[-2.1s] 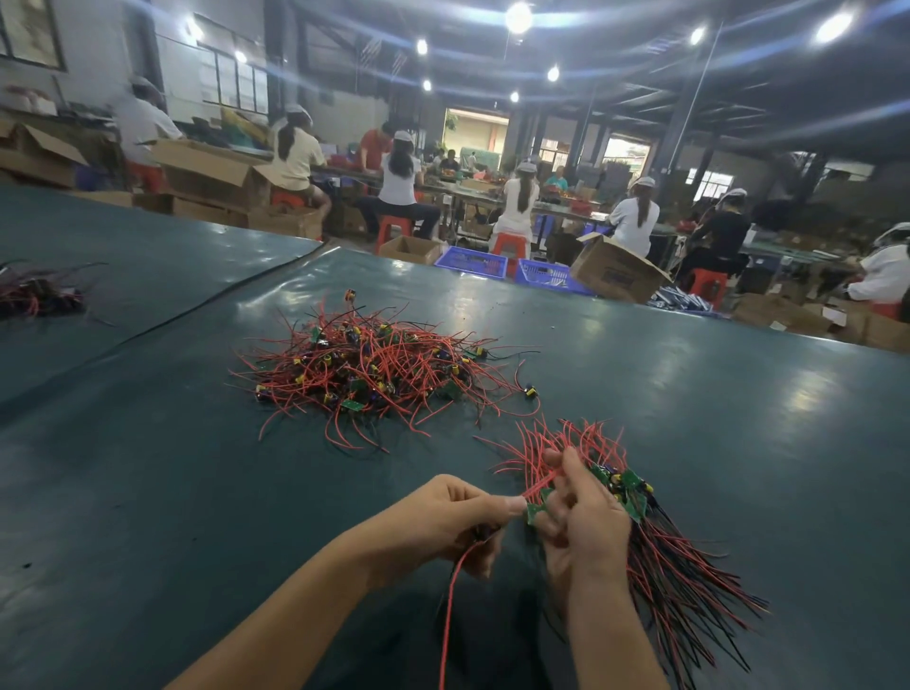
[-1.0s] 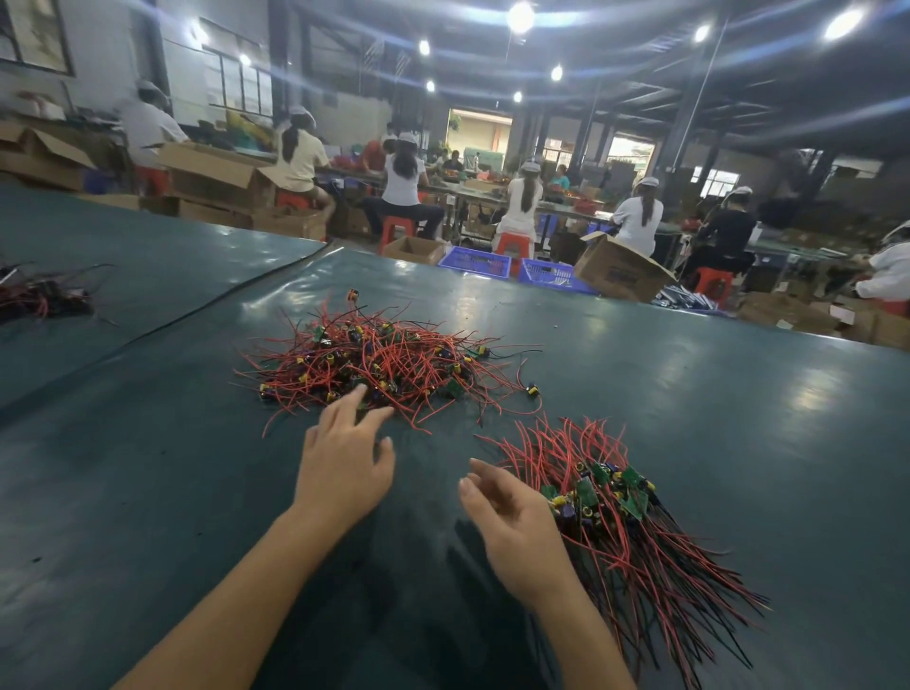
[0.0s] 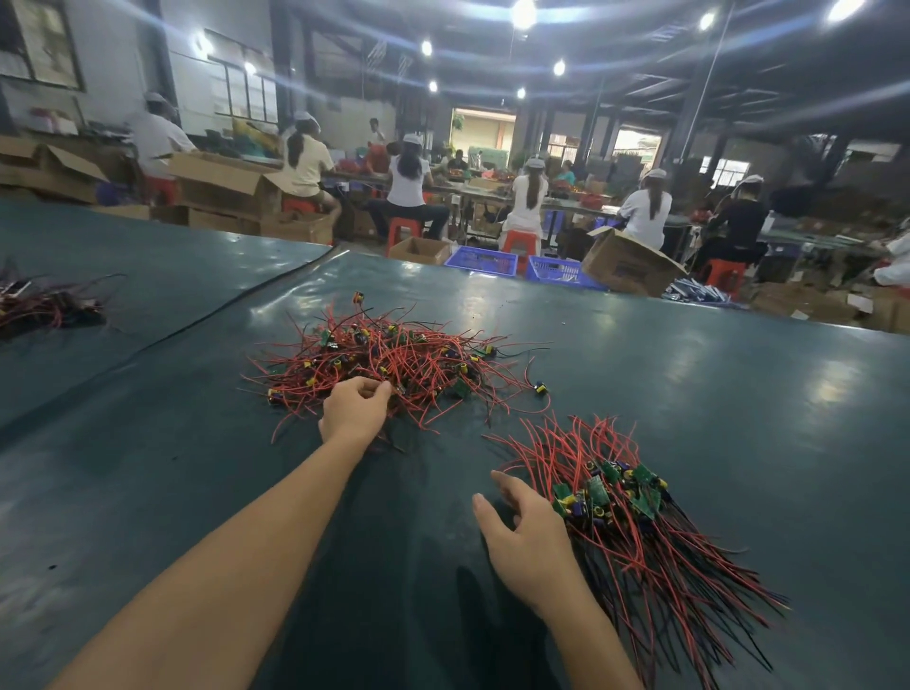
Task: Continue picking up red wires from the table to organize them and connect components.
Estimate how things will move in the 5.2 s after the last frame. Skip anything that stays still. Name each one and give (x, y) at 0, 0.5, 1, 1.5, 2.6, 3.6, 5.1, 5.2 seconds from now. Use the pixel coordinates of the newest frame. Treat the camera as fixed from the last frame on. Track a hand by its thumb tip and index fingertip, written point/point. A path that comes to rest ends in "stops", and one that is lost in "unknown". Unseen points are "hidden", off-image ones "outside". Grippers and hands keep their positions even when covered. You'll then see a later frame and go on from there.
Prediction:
small circuit board with red and black wires: (373, 390) (393, 406) (484, 484) (460, 464) (448, 427) (511, 477) (475, 453) (454, 436)
left hand: (389, 375)/(385, 390) (403, 411)/(410, 413) (509, 519)/(512, 533) (458, 445)/(470, 451) (439, 414)/(446, 408) (518, 467)/(519, 478) (488, 441)/(484, 457) (475, 430)/(474, 439)
right hand: (474, 492)/(491, 461) (473, 490)/(487, 463) (493, 472)/(478, 465) (486, 468)/(478, 459) (532, 477)/(529, 461) (528, 446)/(506, 454) (606, 444)/(585, 447) (594, 440)/(571, 452)

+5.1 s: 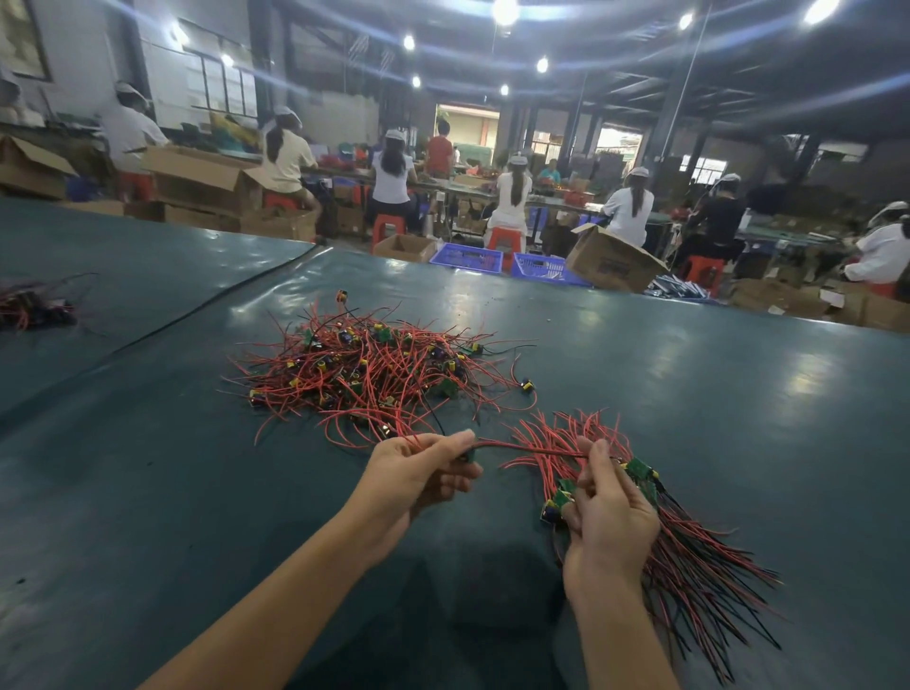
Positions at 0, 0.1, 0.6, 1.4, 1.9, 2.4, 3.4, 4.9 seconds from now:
small circuit board with red and black wires: (464, 452) (442, 435) (441, 412) (490, 486) (488, 469) (503, 512) (562, 495) hidden
small circuit board with red and black wires: hidden hidden hidden hidden hidden hidden (430, 477) (477, 459)
left hand: (476, 440)/(473, 456) (463, 429)/(463, 438) (443, 418)/(450, 429) (496, 477)/(493, 505) (503, 471)/(492, 497) (512, 518)/(491, 537) (440, 480)/(436, 443) (463, 436)/(491, 453)
right hand: (593, 440)/(573, 444) (581, 437)/(560, 450) (578, 432)/(515, 439) (496, 454)/(487, 474) (575, 434)/(541, 447) (584, 443)/(568, 449) (530, 461)/(556, 432) (516, 450)/(497, 465)

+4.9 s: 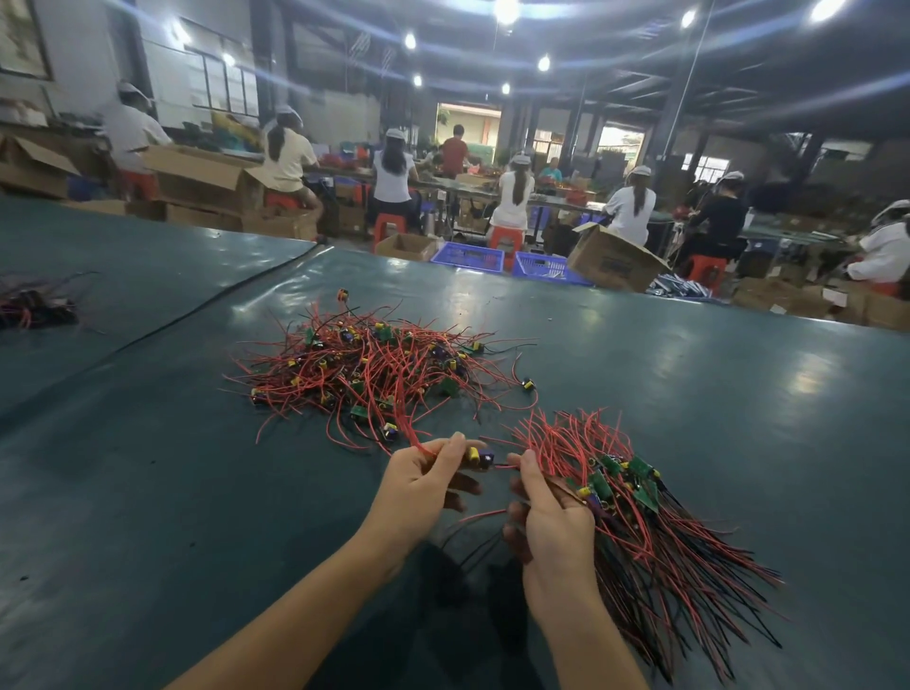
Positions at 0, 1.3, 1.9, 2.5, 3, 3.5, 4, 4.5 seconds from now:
small circuit board with red and black wires: (478, 458) (476, 452) (473, 467) (456, 458) (423, 438) (457, 455) (442, 422) (433, 416)
left hand: (463, 435)/(491, 452) (475, 456)/(476, 444) (480, 452)/(486, 429) (495, 440)/(505, 480) (461, 423)/(464, 465) (475, 444)/(475, 487) (440, 404)/(455, 429) (420, 396)/(448, 406)
right hand: (516, 449)/(498, 464) (593, 444)/(573, 441) (511, 441)/(473, 467) (497, 447)/(475, 452) (635, 448)/(615, 445) (566, 439)/(544, 441) (567, 434)/(538, 431) (468, 462)/(468, 456)

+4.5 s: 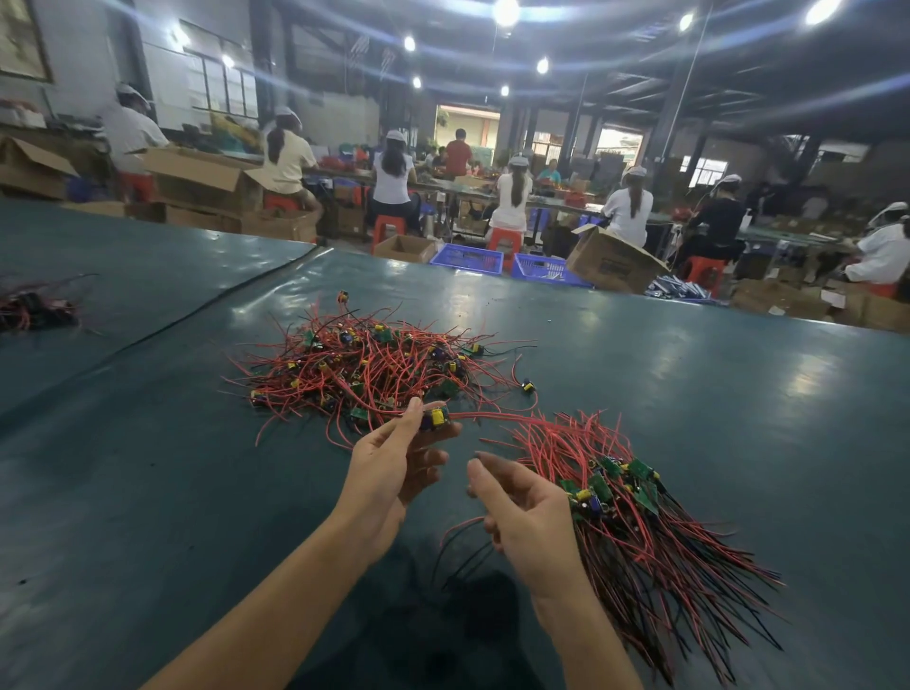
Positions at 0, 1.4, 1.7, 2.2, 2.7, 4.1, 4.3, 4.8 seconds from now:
small circuit board with red and black wires: hidden (385, 437) (401, 447) (493, 472) (487, 474) (485, 475) (475, 464) (439, 421)
left hand: (420, 398)/(449, 409) (390, 453)/(404, 445) (413, 449)/(409, 440) (496, 490)/(493, 409) (474, 452)/(479, 442) (497, 451)/(495, 485) (482, 438)/(477, 475) (437, 408)/(443, 418)
right hand: (469, 465)/(469, 458) (473, 485)/(476, 459) (468, 487)/(468, 464) (488, 457)/(464, 465) (501, 456)/(480, 469) (509, 445)/(488, 448) (577, 443)/(552, 446) (571, 436)/(538, 447)

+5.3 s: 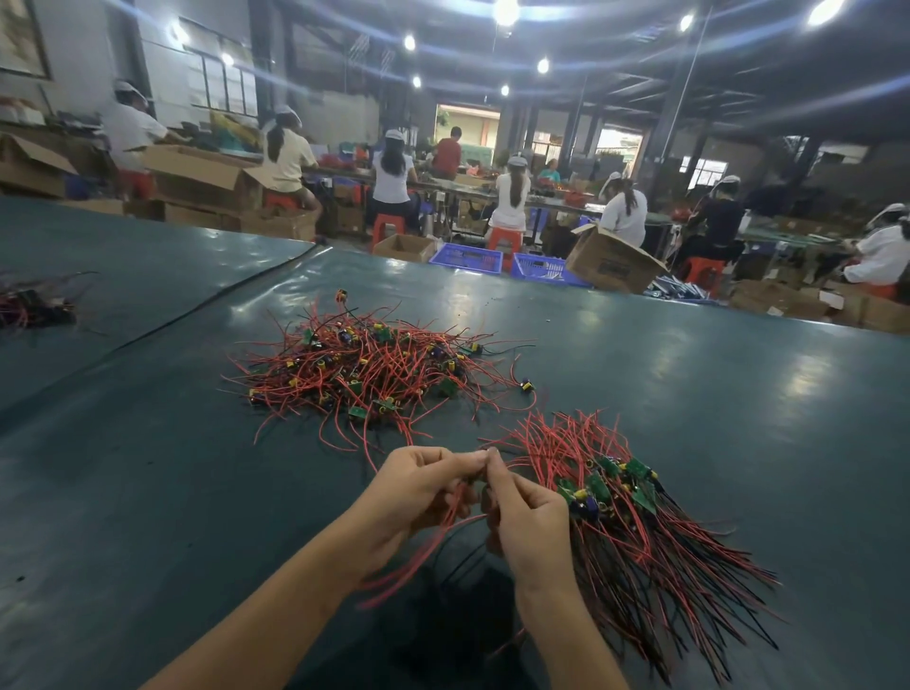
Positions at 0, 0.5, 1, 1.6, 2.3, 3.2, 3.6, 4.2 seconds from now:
small circuit board with red and black wires: (476, 469) (504, 509) (488, 478) (486, 501) (549, 463) hidden hidden hidden
small circuit board with red and black wires: hidden hidden hidden hidden (384, 429) (495, 444) (509, 482) (497, 491)
left hand: (491, 455)/(472, 482) (511, 501)/(487, 517) (501, 475)/(467, 500) (500, 496)/(471, 513) (409, 436)/(410, 439) (439, 442)/(456, 450) (406, 379)/(473, 415) (504, 478)/(493, 524)
right hand: (486, 450)/(460, 475) (519, 448)/(511, 468) (508, 440)/(477, 465) (539, 438)/(506, 454) (577, 455)/(517, 465) (481, 461)/(498, 438) (507, 453)/(480, 472) (514, 444)/(477, 461)

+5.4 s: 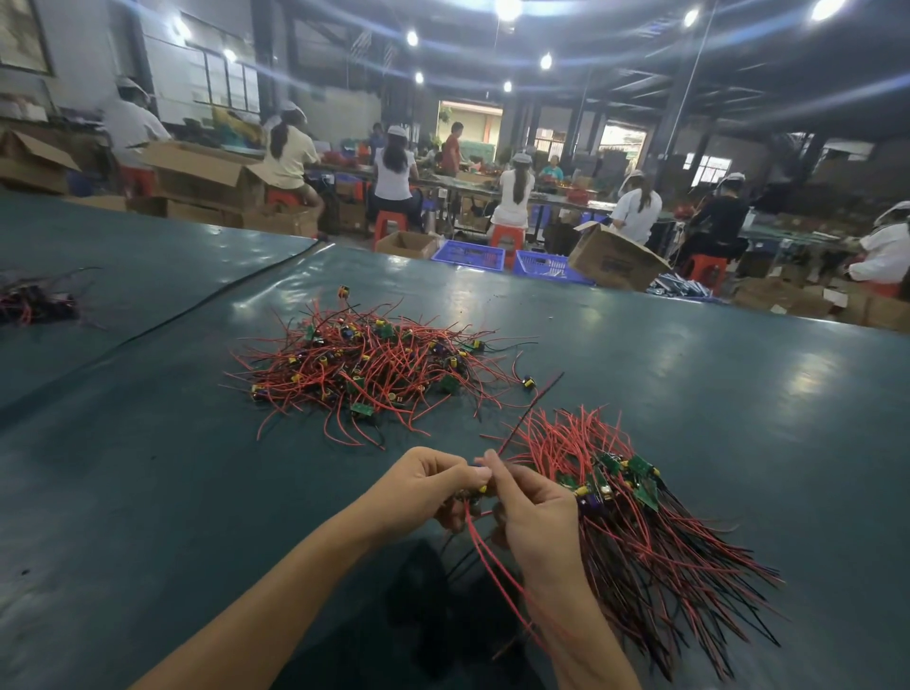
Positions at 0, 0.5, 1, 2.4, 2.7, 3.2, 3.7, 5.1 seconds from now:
small circuit board with red and black wires: (481, 488) (457, 431) (465, 443) (482, 445) (460, 439) (550, 479) (521, 498) hidden
small circuit board with red and black wires: (361, 410) (361, 410) (361, 410) (361, 410) (361, 410) (361, 410) (361, 410) (472, 451)
left hand: (492, 471)/(478, 504) (472, 424)/(482, 454) (489, 436)/(494, 452) (486, 438)/(494, 460) (469, 434)/(476, 456) (450, 461)/(455, 422) (394, 445)/(380, 411) (470, 450)/(475, 433)
right hand: (481, 453)/(468, 471) (503, 459)/(503, 455) (504, 451)/(490, 449) (570, 442)/(553, 444) (510, 440)/(492, 461) (528, 457)/(523, 466) (494, 477)/(500, 477) (492, 449)/(468, 473)

